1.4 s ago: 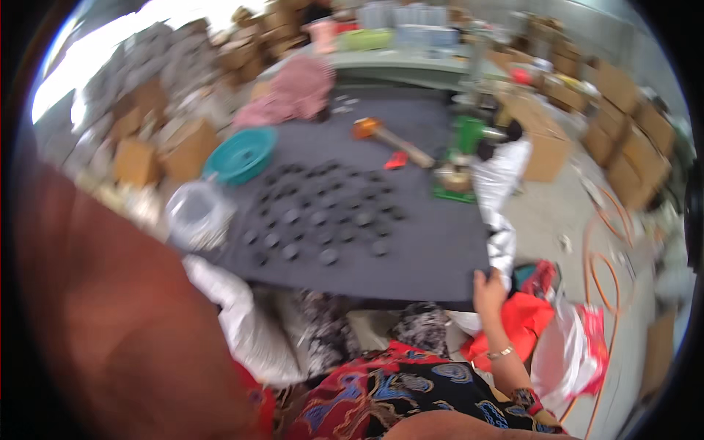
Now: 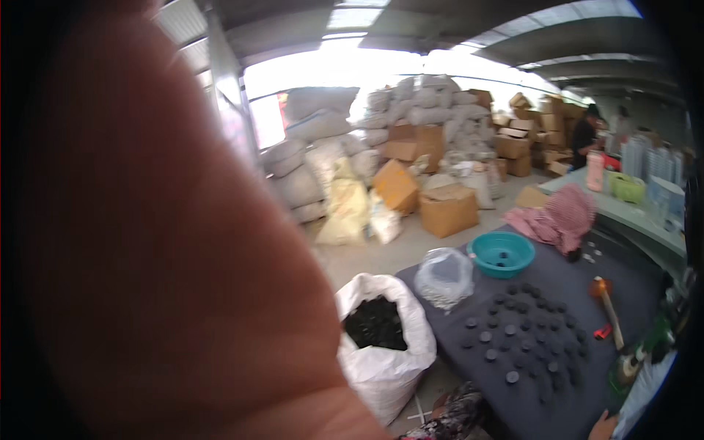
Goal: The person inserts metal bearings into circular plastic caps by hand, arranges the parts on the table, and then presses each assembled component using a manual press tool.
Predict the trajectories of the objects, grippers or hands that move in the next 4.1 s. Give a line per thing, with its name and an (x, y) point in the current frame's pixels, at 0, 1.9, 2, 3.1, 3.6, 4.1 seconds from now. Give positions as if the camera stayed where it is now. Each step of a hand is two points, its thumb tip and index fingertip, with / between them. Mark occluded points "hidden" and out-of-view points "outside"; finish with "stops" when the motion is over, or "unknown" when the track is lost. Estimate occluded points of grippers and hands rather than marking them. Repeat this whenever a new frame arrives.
left hand: (401, 147)/outside (571, 359)/(575, 351) (571, 359)/(574, 352) (568, 359)/(571, 354) (578, 357)/(583, 350) (574, 365)/(581, 349)

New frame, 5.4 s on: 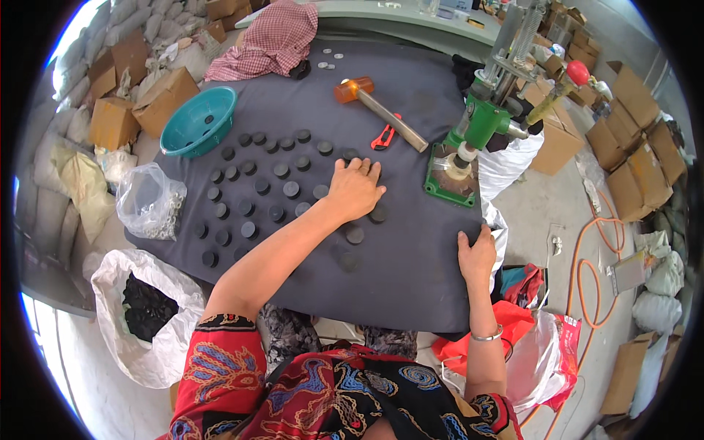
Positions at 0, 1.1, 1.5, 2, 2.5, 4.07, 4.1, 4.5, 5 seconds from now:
press lever with red ball knob: (551, 99) (551, 99) (551, 99) (551, 100) (530, 170) (555, 120) (554, 124) (525, 181) (545, 134)
round black plastic cap: (371, 170) (455, 161) (454, 161) (456, 160) (456, 162) hidden hidden hidden hidden
round black plastic cap: (350, 156) hidden hidden hidden hidden (458, 162) stops
left hand: (379, 186)/(375, 162) (446, 167)/(453, 127) (454, 170)/(448, 123) (460, 170)/(452, 123) (429, 156)/(425, 115) (460, 169)/(451, 125) (460, 169)/(450, 125) (435, 159)/(435, 124) (369, 221)/(386, 201)
right hand: (463, 233)/(485, 225) (463, 235)/(484, 226) (565, 159)/(571, 152) (577, 51)/(558, 45) (544, 198)/(540, 177) (588, 83)/(570, 76) (588, 89)/(570, 81) (530, 215)/(524, 208) (580, 118)/(565, 106)

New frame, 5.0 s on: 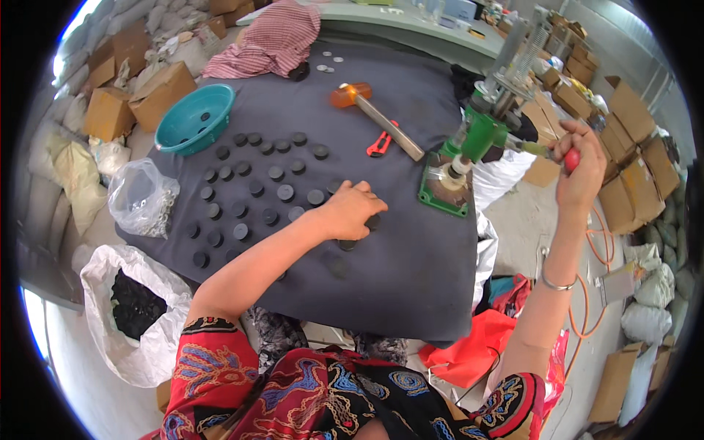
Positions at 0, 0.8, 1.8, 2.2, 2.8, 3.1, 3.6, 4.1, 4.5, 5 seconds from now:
press lever with red ball knob: (542, 151) (551, 128) (534, 170) (551, 135) (550, 137) (551, 146) (521, 195) (547, 148) stops
round black plastic cap: (373, 221) (455, 171) (455, 173) (455, 173) (472, 176) (478, 178) hidden hidden hidden hidden
round black plastic cap: (334, 186) hidden (336, 186) (354, 181) (455, 171) (457, 170) (457, 173) (457, 173) (457, 173) hidden
round black plastic cap: (347, 242) (347, 242) (347, 242) (347, 242) (347, 242) (347, 242) (347, 242) (352, 239) (434, 176) (455, 171)
left hand: (364, 228)/(381, 210) (447, 177)/(453, 142) (337, 187)/(349, 166) (352, 187)/(365, 165) (450, 178)/(453, 137) (456, 180)/(448, 139) (395, 181)/(401, 158) (342, 248)/(361, 233) (429, 185)/(436, 158) (451, 177)/(450, 142)
right hand: (578, 137)/(564, 125) (584, 88)/(576, 74) (562, 181)/(554, 161) (583, 107)/(571, 90) (587, 106)/(573, 90) (588, 126)/(573, 108) (528, 225)/(524, 209) (580, 129)/(565, 111) (582, 124)/(567, 106) (585, 129)/(569, 110)

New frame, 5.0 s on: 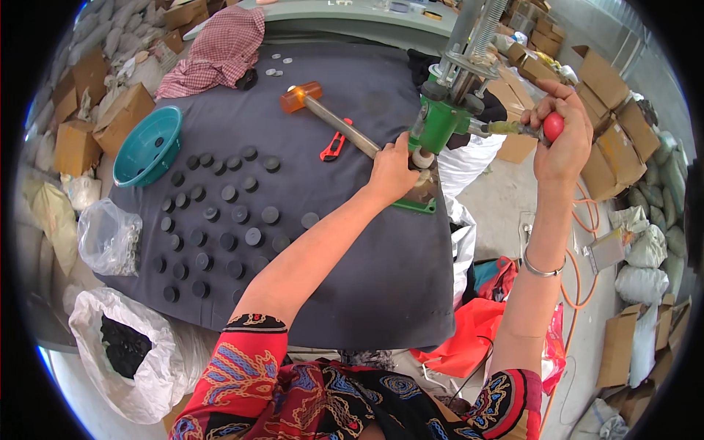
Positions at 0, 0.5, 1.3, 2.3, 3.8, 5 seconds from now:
press lever with red ball knob: (519, 128) (489, 185) (510, 93) stops
white woven sack of black caps: (462, 240) (462, 240) (462, 240) (442, 243) (429, 248) (467, 245)
left hand: (411, 170)/(406, 132) (411, 175)/(395, 131) (416, 277)/(423, 271) (403, 276)/(411, 270) (387, 281)/(396, 274) (396, 278)/(407, 273)
right hand: (559, 103)/(538, 83) (496, 222)/(489, 213) (487, 128)/(481, 127) (416, 245)/(422, 239) (425, 221)/(426, 218) (473, 205)/(479, 206)

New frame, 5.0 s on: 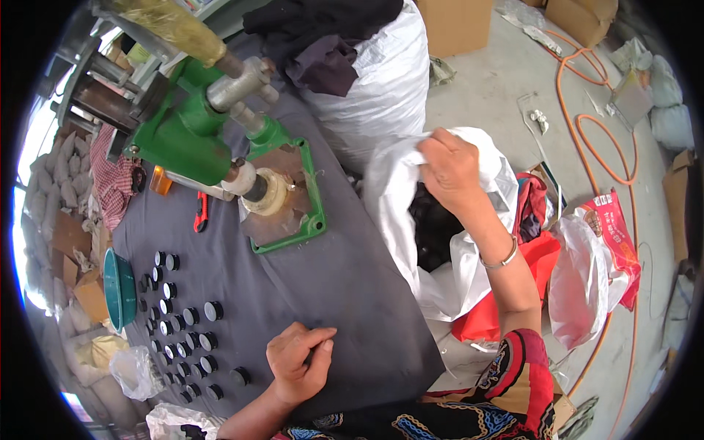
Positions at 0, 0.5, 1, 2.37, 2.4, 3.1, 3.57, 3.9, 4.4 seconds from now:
white woven sack of black caps: (438, 225) (430, 217) (440, 227) (443, 227) (442, 226) (438, 225) (429, 232) (418, 228) (436, 210)
right hand: (419, 158)/(427, 156) (394, 177)/(392, 153) (397, 249)/(421, 233) (438, 287)/(448, 282) (438, 287)/(448, 283) (450, 217)/(473, 180) (423, 193)/(420, 189) (413, 164)/(424, 154) (382, 230)/(381, 225)

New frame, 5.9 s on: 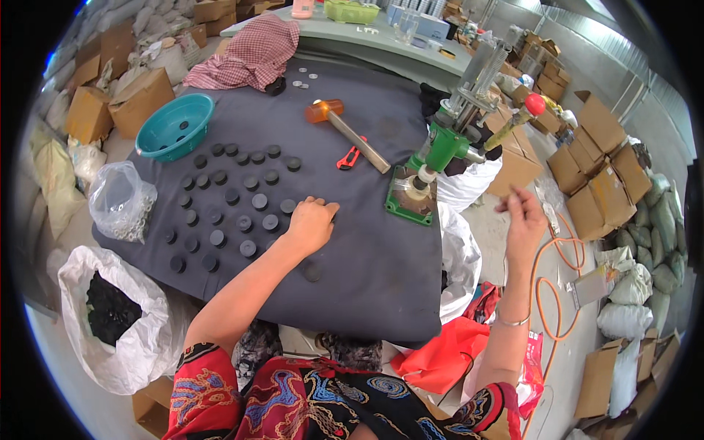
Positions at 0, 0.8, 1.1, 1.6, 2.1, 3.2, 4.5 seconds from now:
press lever with red ball knob: (510, 125) (509, 128) (509, 138) (479, 200) (507, 150) (509, 147) (508, 143)
round black plastic cap: (327, 217) (418, 182) (417, 182) (420, 185) (420, 185) (439, 183) hidden
round black plastic cap: (312, 271) (312, 271) (312, 271) (312, 271) (313, 273) (421, 181) (421, 183)
round black plastic cap: (297, 232) (297, 232) (297, 232) (297, 232) (297, 232) hidden (352, 223)
left hand: (330, 222)/(336, 208) (412, 189)/(415, 149) (420, 191)/(413, 148) (390, 179)/(390, 144) (308, 286)/(323, 266) (418, 188)/(417, 159) (351, 235)/(363, 215)
right hand: (515, 196)/(512, 186) (536, 77)/(521, 71) (545, 94)/(528, 84) (485, 221)/(479, 207) (536, 108)/(519, 104) (538, 103)/(521, 101) (533, 97)/(517, 95)

